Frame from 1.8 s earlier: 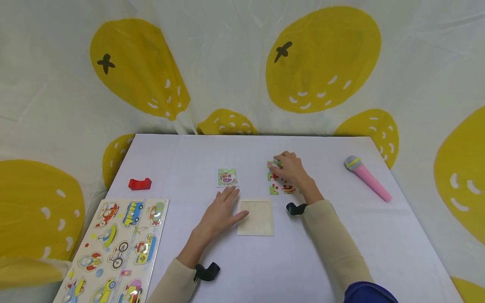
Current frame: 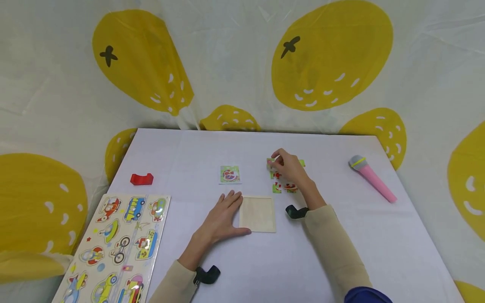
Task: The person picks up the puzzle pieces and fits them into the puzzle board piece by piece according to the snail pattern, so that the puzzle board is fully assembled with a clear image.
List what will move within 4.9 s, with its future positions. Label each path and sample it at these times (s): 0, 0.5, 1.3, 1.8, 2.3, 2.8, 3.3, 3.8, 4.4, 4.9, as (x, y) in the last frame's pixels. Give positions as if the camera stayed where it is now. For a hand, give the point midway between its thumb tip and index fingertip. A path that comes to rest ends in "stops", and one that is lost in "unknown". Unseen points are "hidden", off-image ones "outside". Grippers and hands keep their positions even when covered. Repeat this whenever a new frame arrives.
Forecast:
green corner puzzle piece with pink spot: (271, 164) (264, 177) (249, 201) stops
right hand: (276, 161) (271, 175) (256, 200) (254, 203) (255, 203) (255, 199) (271, 179) (287, 167) (294, 162) (295, 163)

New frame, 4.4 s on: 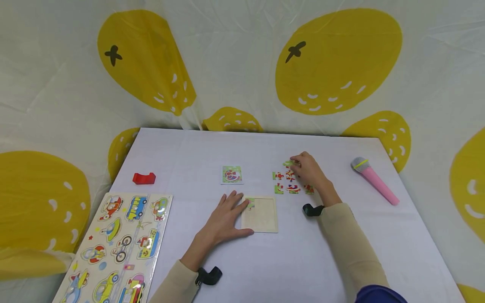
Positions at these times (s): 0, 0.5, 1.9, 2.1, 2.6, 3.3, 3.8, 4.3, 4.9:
green edge puzzle piece: (289, 163) (290, 163) (280, 166) (278, 170) (269, 183) (258, 202) stops
right hand: (296, 163) (297, 164) (290, 165) (287, 169) (278, 184) (269, 201) (267, 201) (265, 205) (265, 205)

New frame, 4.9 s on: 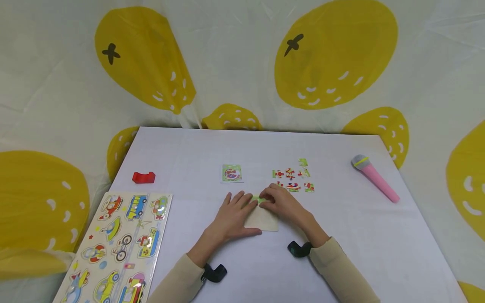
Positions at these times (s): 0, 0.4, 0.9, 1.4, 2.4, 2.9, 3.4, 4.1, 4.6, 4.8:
light green corner puzzle piece: (303, 162) (303, 162) (303, 162) (303, 162) (305, 162) (305, 160) (306, 160) (302, 165) (291, 172) (286, 179)
right hand: (265, 204) (269, 197) (285, 176) (299, 165) (308, 163) (310, 161) (315, 158) (309, 162) (299, 171) (294, 177)

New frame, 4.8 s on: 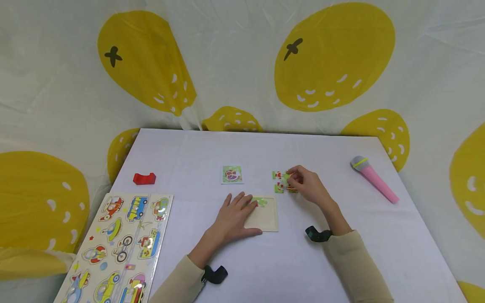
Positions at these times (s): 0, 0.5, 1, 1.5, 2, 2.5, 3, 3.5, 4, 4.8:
light green corner puzzle piece: (286, 179) (273, 195) (269, 201) stops
right hand: (294, 177) (282, 194) (278, 200) (275, 202) (274, 204) (274, 205) (274, 205) (277, 197) (284, 178) (285, 175)

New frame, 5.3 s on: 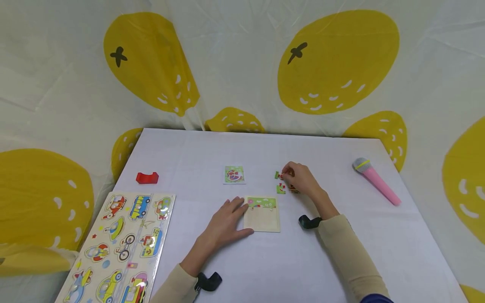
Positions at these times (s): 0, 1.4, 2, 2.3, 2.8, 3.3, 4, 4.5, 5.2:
green and red edge puzzle piece: (280, 175) (258, 205) (253, 211) stops
right hand: (288, 175) (267, 202) (259, 209) (259, 210) (258, 213) (258, 212) (273, 191) (288, 177) (296, 174)

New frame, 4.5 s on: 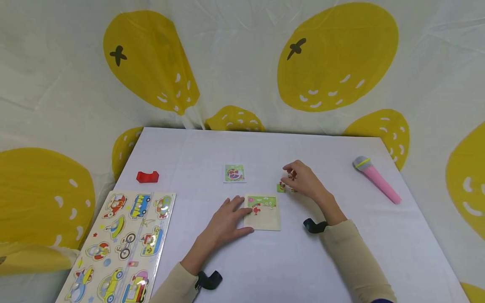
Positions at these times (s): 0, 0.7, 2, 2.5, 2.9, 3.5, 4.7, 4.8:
red patterned center puzzle piece: (292, 173) (293, 172) (292, 172) (285, 178) (274, 189) (262, 206) stops
right hand: (288, 175) (296, 172) (298, 167) (291, 173) (280, 185) (270, 202) (268, 207) (268, 207)

